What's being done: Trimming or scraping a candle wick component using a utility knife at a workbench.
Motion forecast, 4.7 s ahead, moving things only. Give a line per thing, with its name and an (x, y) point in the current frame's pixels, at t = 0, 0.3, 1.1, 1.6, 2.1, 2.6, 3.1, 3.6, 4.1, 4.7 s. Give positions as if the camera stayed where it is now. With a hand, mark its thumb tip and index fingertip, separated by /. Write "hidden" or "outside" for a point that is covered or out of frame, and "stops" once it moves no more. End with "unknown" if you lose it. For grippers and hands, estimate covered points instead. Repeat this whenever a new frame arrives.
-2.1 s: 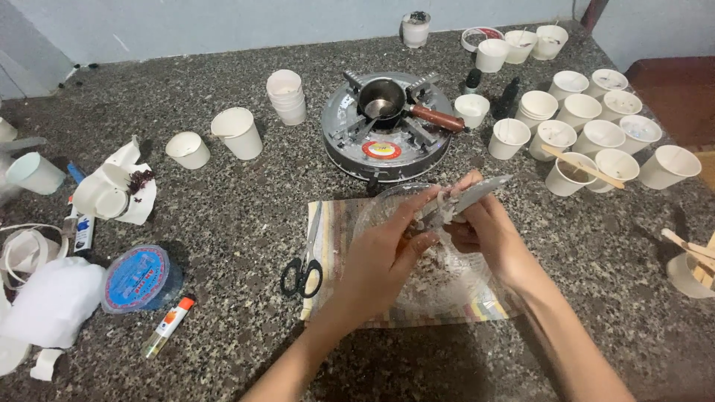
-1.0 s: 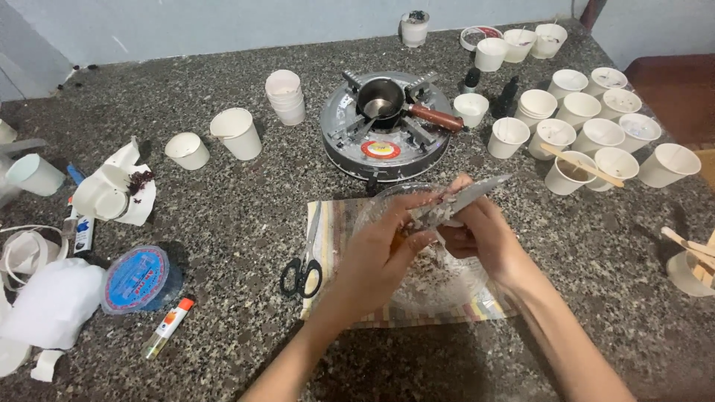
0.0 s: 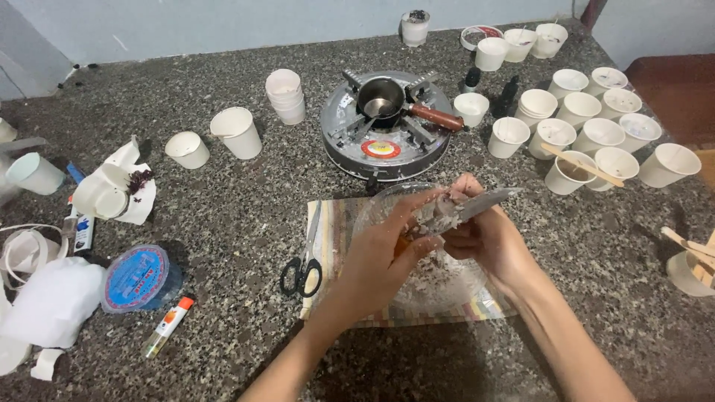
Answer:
left hand: (437, 239)/(437, 190) (425, 235)/(431, 202) (436, 242)/(435, 191) (429, 235)/(431, 196) (423, 232)/(429, 204) (434, 241)/(436, 196) (423, 232)/(430, 202) (436, 244)/(441, 196) (430, 239)/(433, 198) (429, 237)/(433, 203)
right hand: (451, 197)/(449, 205) (448, 212)/(438, 200) (454, 195)/(449, 200) (453, 208)/(446, 200) (450, 220)/(446, 205) (458, 202)/(452, 208) (450, 214)/(437, 209) (456, 195)/(450, 195) (455, 206)/(448, 210) (450, 214)/(438, 210)

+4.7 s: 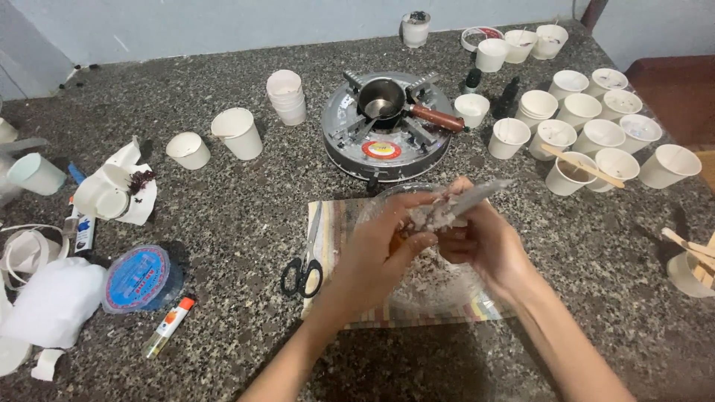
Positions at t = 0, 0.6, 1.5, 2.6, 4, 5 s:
pale wax candle piece: (450, 211) (451, 210) (450, 208) (446, 214) (445, 214) (461, 197)
left hand: (430, 237)/(434, 203) (432, 241)/(436, 197) (438, 250)/(439, 198) (423, 233)/(427, 204) (424, 227)/(425, 210) (435, 246)/(441, 203)
right hand: (451, 214)/(438, 210) (458, 204)/(450, 206) (457, 196)/(446, 208) (446, 221)/(442, 212) (453, 203)/(437, 207) (473, 184)/(465, 182)

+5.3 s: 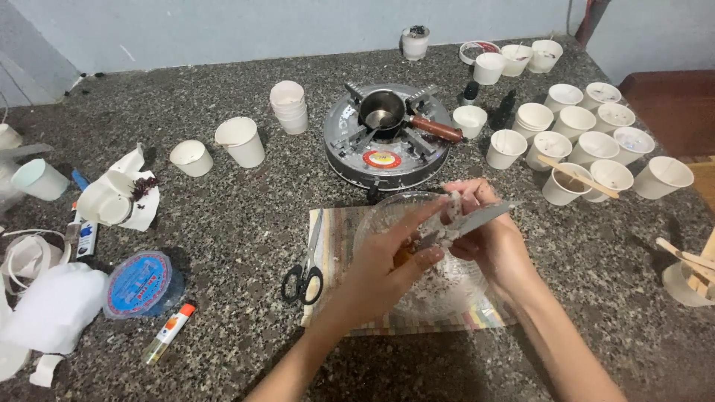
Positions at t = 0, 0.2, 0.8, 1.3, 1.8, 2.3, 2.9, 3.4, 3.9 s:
orange-handled knife: (444, 233) (446, 230) (438, 221) (446, 233) (447, 233) (437, 216) (452, 236) (442, 224) (444, 225)
left hand: (438, 251)/(441, 202) (436, 252)/(438, 201) (431, 237)/(438, 201) (442, 253)/(442, 200) (439, 252)/(440, 199) (428, 239)/(429, 215) (442, 258)/(439, 214) (433, 246)/(433, 213) (438, 246)/(442, 210)
right hand: (469, 192)/(453, 193) (468, 191)/(450, 194) (455, 208)/(454, 211) (463, 197)/(457, 203) (460, 193)/(460, 210) (456, 217)/(445, 208) (463, 197)/(466, 201) (458, 210)/(460, 209) (467, 205)/(453, 205)

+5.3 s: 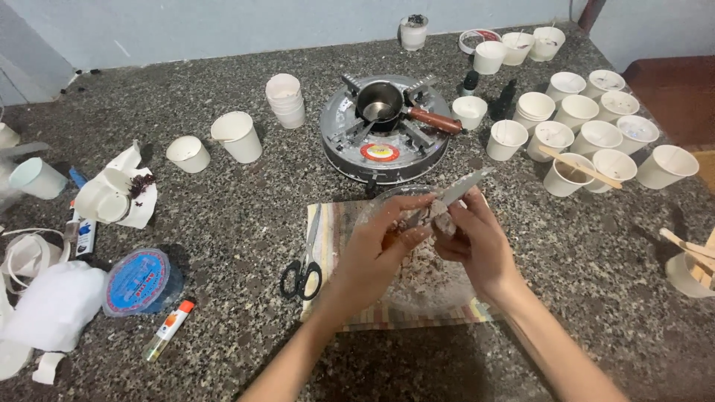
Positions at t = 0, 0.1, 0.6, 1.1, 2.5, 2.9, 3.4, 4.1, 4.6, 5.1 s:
orange-handled knife: (432, 210) (434, 208) (446, 226) (436, 214) (442, 219) (432, 209) (447, 225) (440, 214) (438, 214) (434, 208)
left hand: (422, 232)/(430, 200) (425, 234)/(432, 199) (439, 249)/(437, 198) (423, 233)/(430, 204) (430, 242)/(435, 201) (424, 228)/(429, 203) (438, 248)/(436, 194) (430, 236)/(435, 195) (427, 232)/(431, 205) (424, 229)/(423, 212)
right hand: (453, 208)/(443, 196) (456, 210)/(441, 192) (458, 186)/(460, 205) (459, 211)/(447, 206) (456, 193)/(456, 208) (453, 209)/(437, 188) (460, 190)/(448, 202) (461, 201)/(459, 208) (450, 203)/(452, 202) (439, 221)/(430, 195)

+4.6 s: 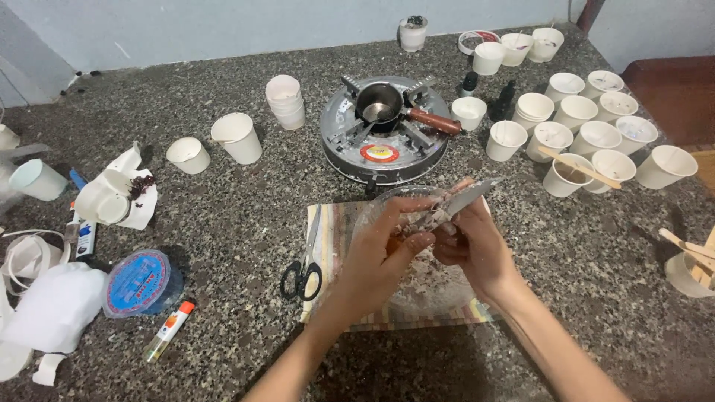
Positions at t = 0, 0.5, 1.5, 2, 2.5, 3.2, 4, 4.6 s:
orange-handled knife: (438, 214) (434, 209) (439, 216) (434, 211) (449, 231) (441, 220) (451, 233) (446, 229)
left hand: (427, 232)/(431, 205) (424, 229)/(422, 213) (428, 237)/(433, 200) (426, 231)/(428, 210) (440, 253)/(438, 196) (429, 237)/(431, 200) (441, 253)/(437, 198) (435, 249)/(436, 199)
right hand: (450, 203)/(452, 202) (439, 222)/(430, 196) (448, 211)/(451, 195) (436, 222)/(430, 192) (463, 187)/(461, 199) (447, 205)/(451, 205) (463, 195)/(456, 210) (455, 200)/(451, 209)

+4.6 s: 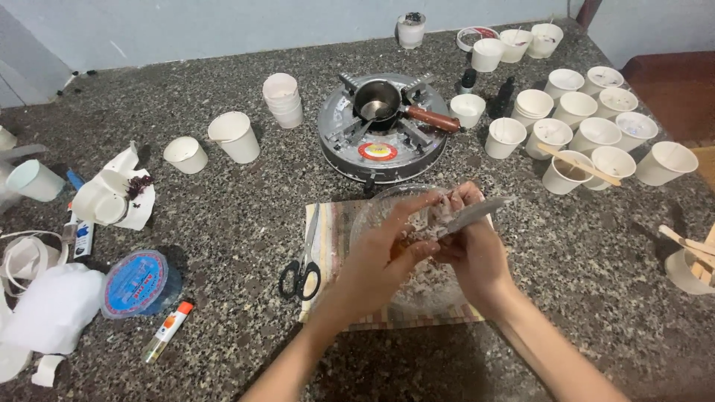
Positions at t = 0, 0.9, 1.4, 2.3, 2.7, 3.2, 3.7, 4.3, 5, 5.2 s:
orange-handled knife: (444, 228) (447, 226) (432, 210) (433, 208) (447, 226) (433, 210) (447, 229) (439, 217) stops
left hand: (433, 248)/(434, 197) (436, 251)/(435, 195) (420, 232)/(429, 196) (424, 228)/(432, 197) (435, 250)/(436, 199) (424, 233)/(430, 196) (437, 253)/(438, 198) (430, 241)/(435, 201) stops
right hand: (453, 198)/(449, 207) (463, 182)/(443, 210) (452, 208)/(434, 208) (449, 205)/(435, 201) (460, 195)/(455, 207) (450, 207)/(434, 201) (465, 182)/(454, 202) (454, 195)/(435, 199) (458, 190)/(455, 205) (452, 194)/(450, 207)

